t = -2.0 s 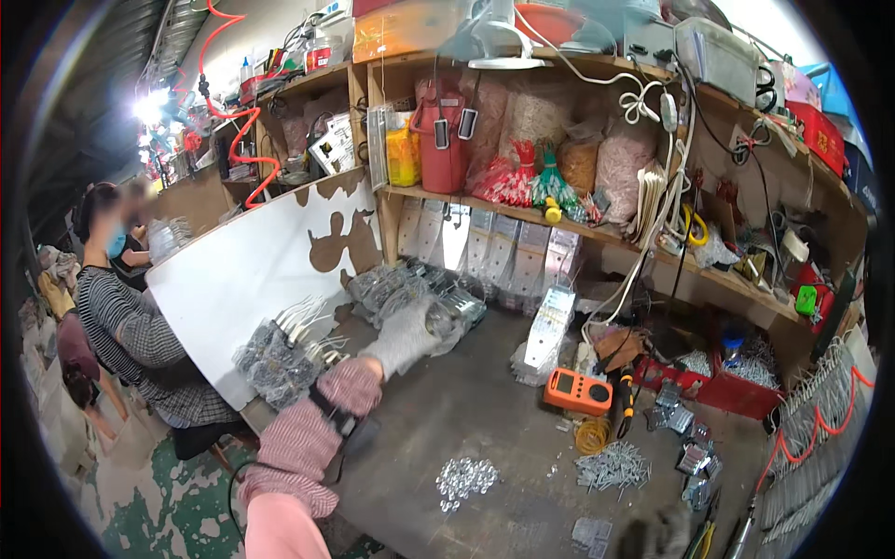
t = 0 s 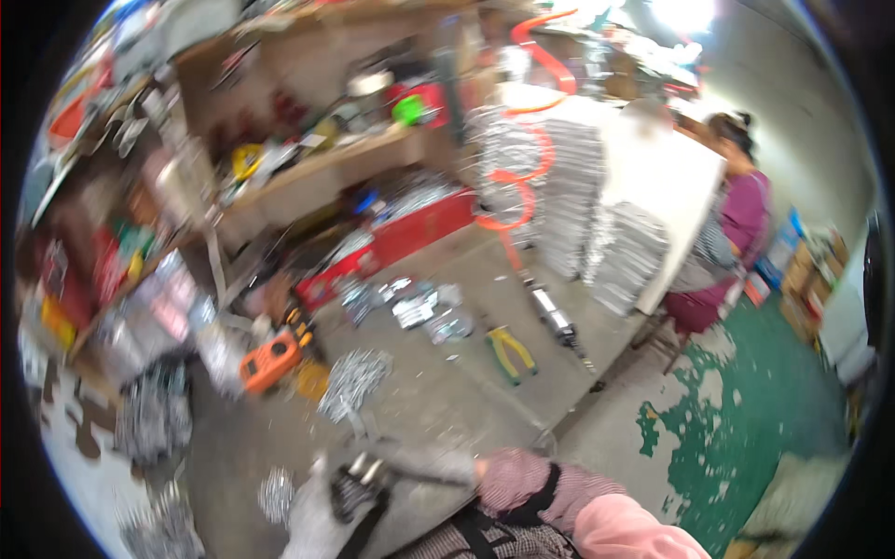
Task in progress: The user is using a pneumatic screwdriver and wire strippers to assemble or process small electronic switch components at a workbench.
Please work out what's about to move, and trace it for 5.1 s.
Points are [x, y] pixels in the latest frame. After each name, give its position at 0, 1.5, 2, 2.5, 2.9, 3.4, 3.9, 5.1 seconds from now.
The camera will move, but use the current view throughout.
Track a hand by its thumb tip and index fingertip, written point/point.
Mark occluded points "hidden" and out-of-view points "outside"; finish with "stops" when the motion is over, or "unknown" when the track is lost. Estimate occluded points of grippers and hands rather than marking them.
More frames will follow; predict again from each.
bubble-wrapped component with white wires: [359, 485] [403, 484] [401, 480] [401, 488] [402, 471] [397, 481] [400, 477] [439, 469]
small metal bracket plate: [449, 328] [449, 328] [449, 328] [449, 328] [449, 328] [449, 328] [449, 328] [471, 326]
left hand: [368, 490]/[342, 459] [419, 503]/[385, 463] [415, 498]/[384, 464] [419, 500]/[388, 465] [415, 491]/[385, 454] [417, 490]/[388, 453] [416, 489]/[387, 452] [483, 340]/[460, 322]
right hand: [367, 452]/[352, 439] [415, 462]/[408, 453] [385, 408]/[382, 399] [404, 469]/[391, 458] [404, 351]/[399, 337] [413, 473]/[403, 465] [425, 479]/[410, 463] [443, 483]/[431, 442]

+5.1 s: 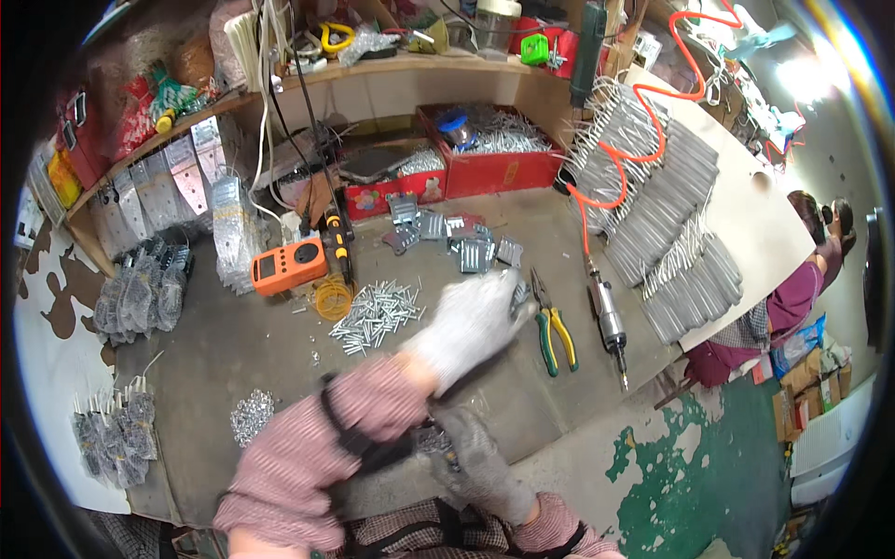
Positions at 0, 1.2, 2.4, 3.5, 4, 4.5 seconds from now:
bubble-wrapped component with white wires: [436, 442] [385, 470] [385, 471] [385, 483] stops
silver pneumatic screwdriver: [607, 314] [607, 314] [623, 308] [469, 402] stops
small metal bracket plate: [519, 293] [350, 433] [367, 436] [360, 444] stops
left hand: [528, 314]/[508, 286] [339, 435]/[328, 421] [404, 518]/[366, 458] [403, 520]/[366, 467] stops
right hand: [434, 456]/[437, 409] [400, 473]/[386, 429] [619, 315]/[633, 291] [492, 371]/[486, 349] stops

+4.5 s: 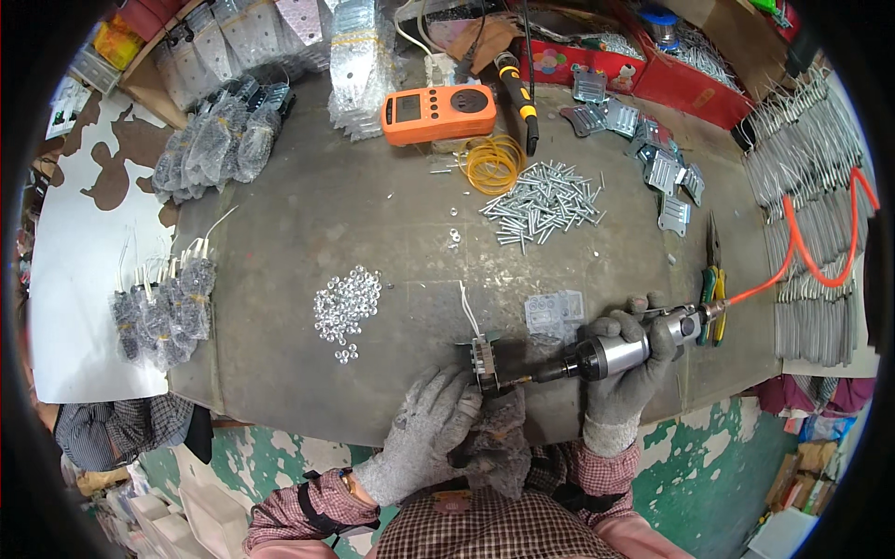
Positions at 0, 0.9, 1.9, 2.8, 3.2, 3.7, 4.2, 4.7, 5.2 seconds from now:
small metal bracket plate: [475, 358] [455, 365] [476, 356] stops
left hand: [490, 460]/[479, 388] [374, 332]/[372, 317] [462, 383]/[498, 351] [376, 292]/[376, 273] [438, 380]/[439, 359] [479, 410]/[475, 378] [469, 406]/[466, 383] [462, 412]/[469, 389] [452, 418]/[471, 390]

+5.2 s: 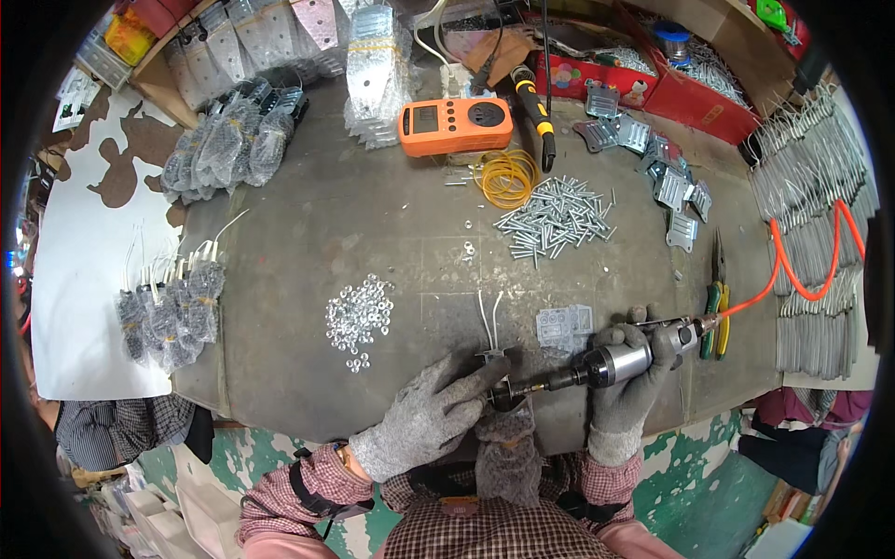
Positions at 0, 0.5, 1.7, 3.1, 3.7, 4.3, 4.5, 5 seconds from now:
bubble-wrapped component with white wires: [506, 433] [508, 431] [507, 430] [497, 430] [495, 414] [495, 414] [498, 415] [502, 418]
small metal bracket plate: [488, 362] [489, 363] [489, 360] [475, 378] [478, 363] stops
left hand: [460, 426]/[480, 400] [464, 433]/[472, 405] [468, 429]/[477, 403] [496, 461]/[477, 395] [416, 367]/[412, 333] [442, 400]/[448, 369] [461, 419]/[474, 395] [476, 424]/[480, 395]
right hand: [662, 333]/[656, 307] [662, 336]/[657, 313] [661, 338]/[653, 312] [666, 352]/[668, 308] [658, 332]/[655, 299] stops

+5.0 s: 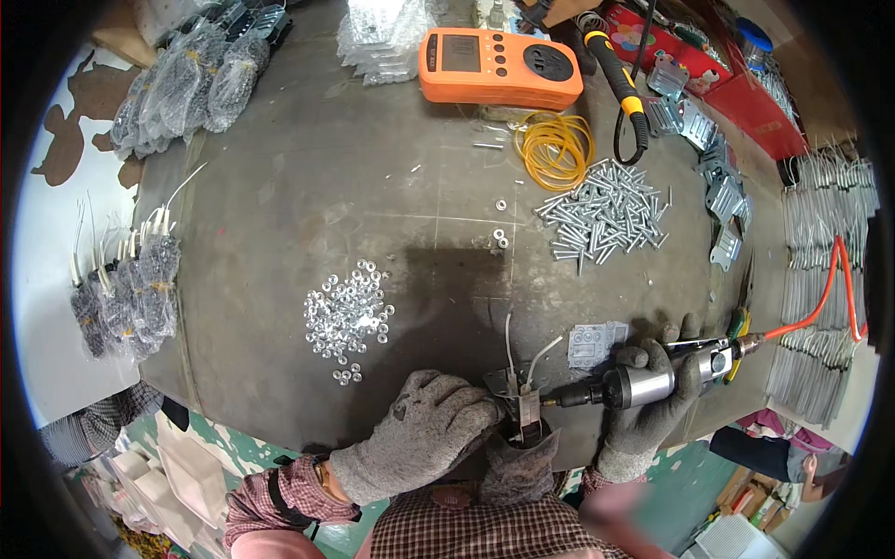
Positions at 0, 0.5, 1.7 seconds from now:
left hand: [484, 437]/[493, 412] [467, 443]/[482, 416] [500, 450]/[475, 399]
right hand: [694, 364]/[692, 316] [693, 362]/[689, 316] [676, 358]/[670, 321]

